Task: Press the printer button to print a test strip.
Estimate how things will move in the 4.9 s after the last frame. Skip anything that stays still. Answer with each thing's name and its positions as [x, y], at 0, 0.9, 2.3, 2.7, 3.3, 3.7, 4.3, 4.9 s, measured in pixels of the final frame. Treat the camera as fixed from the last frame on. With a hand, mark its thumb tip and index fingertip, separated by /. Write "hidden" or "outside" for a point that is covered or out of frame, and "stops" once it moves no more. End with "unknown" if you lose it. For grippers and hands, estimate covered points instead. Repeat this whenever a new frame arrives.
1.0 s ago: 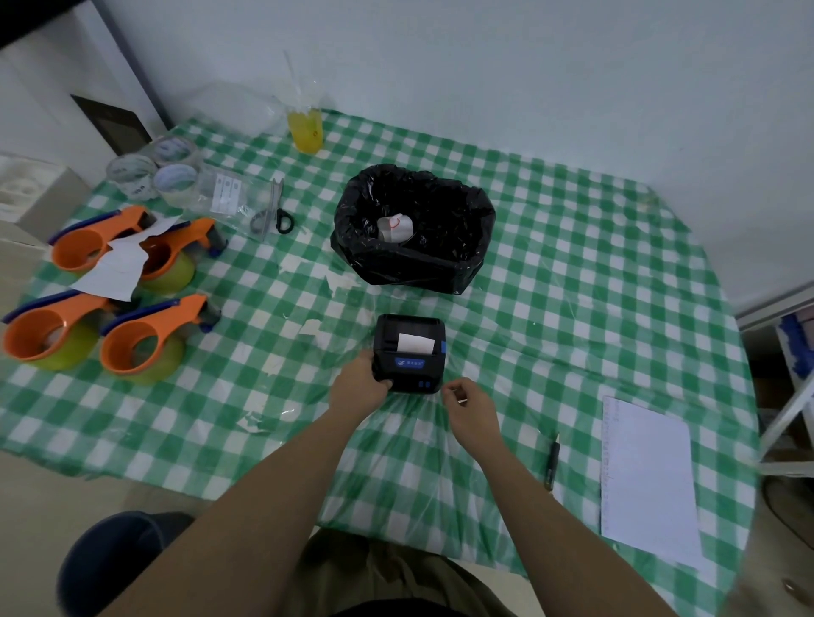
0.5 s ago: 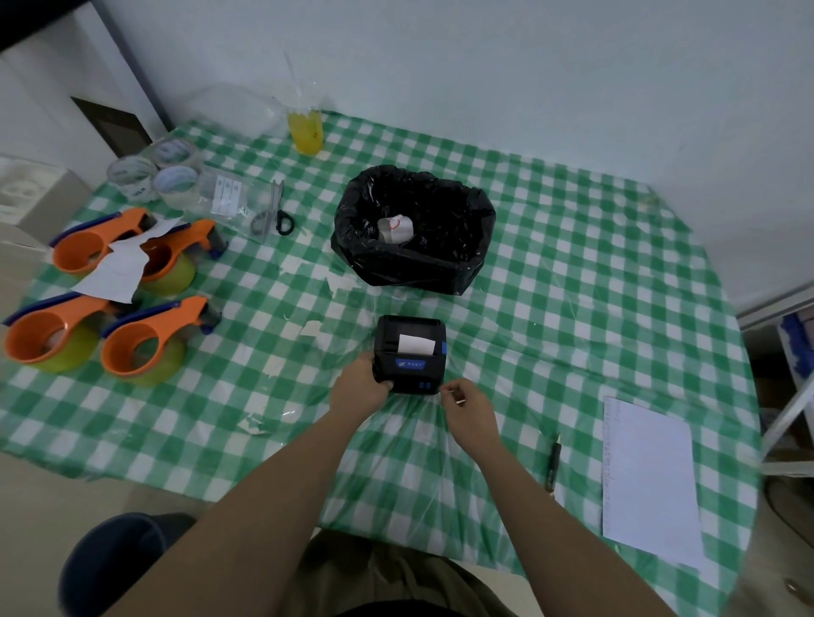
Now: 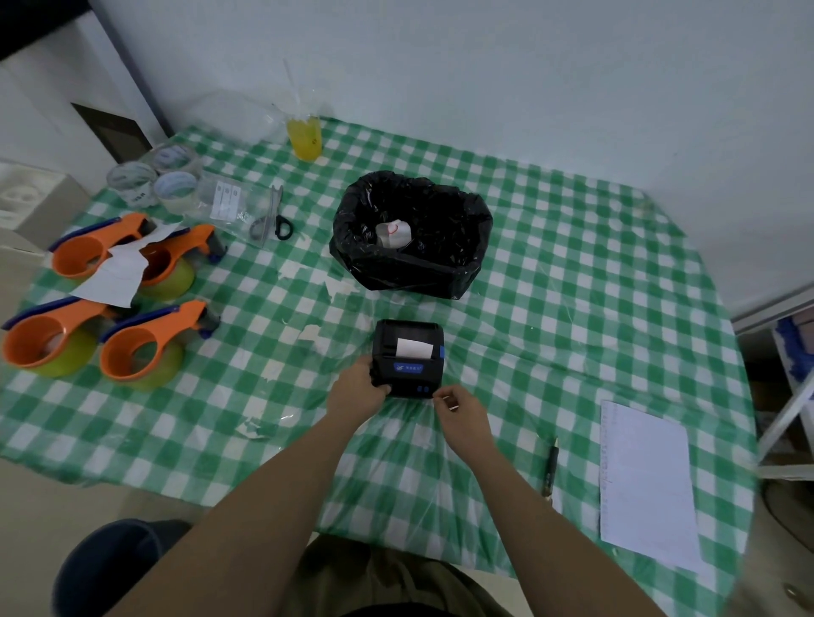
left hand: [389, 387]/[377, 364] [374, 387]/[365, 361] [364, 364]/[366, 359] [367, 361]/[369, 354] stops
right hand: [437, 398]/[432, 398] [426, 389]/[438, 372] [441, 379]/[440, 376] stops

